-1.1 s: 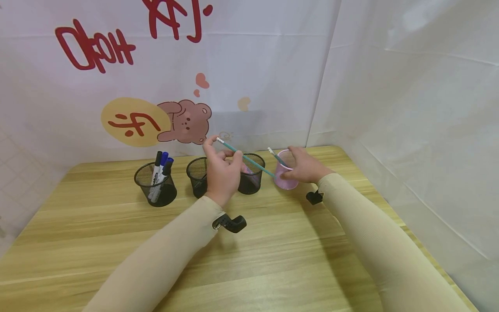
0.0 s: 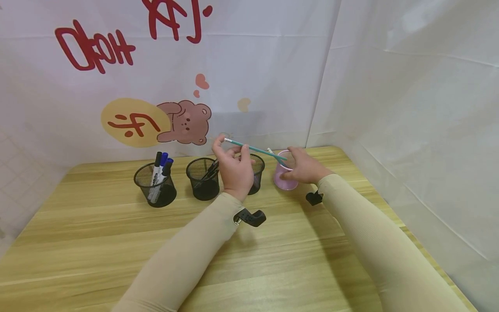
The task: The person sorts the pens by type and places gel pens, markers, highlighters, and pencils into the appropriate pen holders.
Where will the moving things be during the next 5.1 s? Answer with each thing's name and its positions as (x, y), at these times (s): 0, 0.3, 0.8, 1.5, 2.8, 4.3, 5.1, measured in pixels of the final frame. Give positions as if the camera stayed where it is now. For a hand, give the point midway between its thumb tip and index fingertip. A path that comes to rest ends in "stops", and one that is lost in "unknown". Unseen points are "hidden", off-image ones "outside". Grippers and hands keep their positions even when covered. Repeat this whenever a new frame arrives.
teal pencil with white eraser: (256, 149) (260, 151) (267, 154) (272, 159) (280, 161) stops
left hand: (236, 139) (240, 141) (248, 143) (254, 146) (267, 152) (282, 170) (247, 202)

